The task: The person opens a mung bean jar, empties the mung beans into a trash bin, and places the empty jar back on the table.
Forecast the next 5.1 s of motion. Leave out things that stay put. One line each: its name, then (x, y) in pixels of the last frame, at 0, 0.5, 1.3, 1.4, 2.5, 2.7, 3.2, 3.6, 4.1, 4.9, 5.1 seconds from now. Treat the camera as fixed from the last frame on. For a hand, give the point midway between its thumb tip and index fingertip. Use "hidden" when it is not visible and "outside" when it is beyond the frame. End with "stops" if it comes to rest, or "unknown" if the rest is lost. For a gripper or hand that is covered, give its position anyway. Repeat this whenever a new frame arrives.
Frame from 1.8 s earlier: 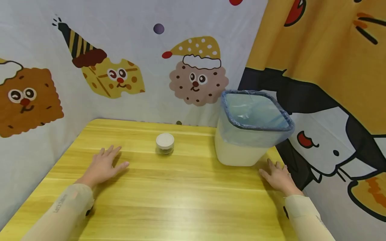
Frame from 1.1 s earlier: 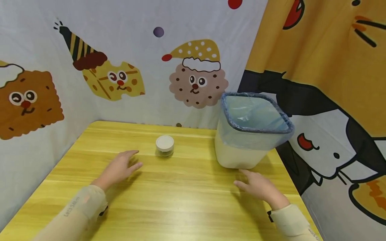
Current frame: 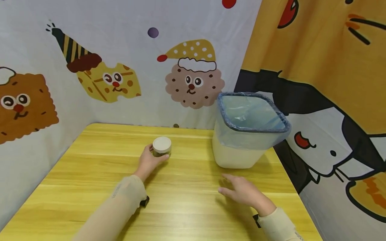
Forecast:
clear jar of mung beans: (162, 151) (162, 150) (163, 152) (164, 154) (180, 177) (180, 177) (181, 178) (181, 178) (181, 179) (179, 183) (178, 185)
round white jar lid: (162, 143) (162, 143) (163, 146) (165, 148) (183, 170) (184, 172) (185, 173) (185, 172) (185, 174) (185, 179) (184, 181)
left hand: (160, 150) (164, 148) (166, 150) (168, 152) (186, 173) (186, 175) (186, 176) (187, 177) (188, 180) (190, 185) (191, 187)
right hand: (222, 183) (223, 184) (217, 186) (215, 187) (188, 165) (186, 167) (182, 173) (183, 169) (183, 172) (182, 176) (181, 179)

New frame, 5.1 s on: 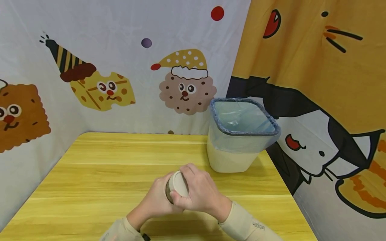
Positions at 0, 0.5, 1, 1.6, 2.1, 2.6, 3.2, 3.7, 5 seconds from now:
round white jar lid: (179, 184) (181, 178) (182, 179) (184, 178) (184, 176) (186, 176) (185, 177) (184, 178) (183, 182)
left hand: (186, 191) (183, 183) (183, 184) (186, 184) (179, 177) (179, 175) (178, 175) (177, 176) (177, 179)
right hand: (176, 183) (176, 175) (178, 176) (179, 174) (181, 173) (181, 172) (179, 179) (179, 182) (179, 183)

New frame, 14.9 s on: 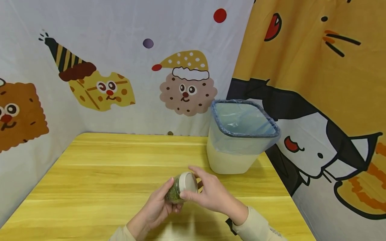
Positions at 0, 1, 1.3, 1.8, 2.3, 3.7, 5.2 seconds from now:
clear jar of mung beans: (176, 189) (176, 186) (176, 186) (176, 187) (176, 186) (165, 187) (160, 184)
round white jar lid: (188, 184) (191, 181) (192, 180) (193, 179) (196, 179) (254, 183) (257, 185)
left hand: (179, 183) (176, 179) (177, 181) (179, 185) (181, 188) (170, 187) (164, 185)
right hand: (185, 181) (187, 180) (188, 179) (189, 178) (191, 179) (255, 182) (255, 183)

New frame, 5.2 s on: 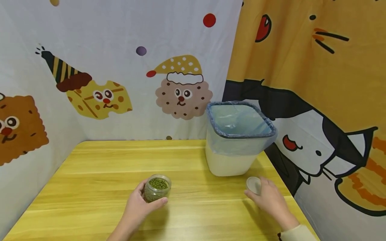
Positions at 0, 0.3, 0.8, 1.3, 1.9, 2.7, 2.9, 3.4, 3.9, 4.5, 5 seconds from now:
clear jar of mung beans: (157, 189) (151, 190) (145, 188) (146, 188) (147, 187) (147, 166) (153, 152) (178, 122) (200, 107) (219, 106) (221, 108)
left hand: (161, 189) (155, 189) (150, 187) (150, 187) (151, 187) (152, 165) (158, 153) (181, 124) (203, 108) (221, 106) (223, 110)
right hand: (254, 184) (252, 172) (247, 149) (244, 145) stops

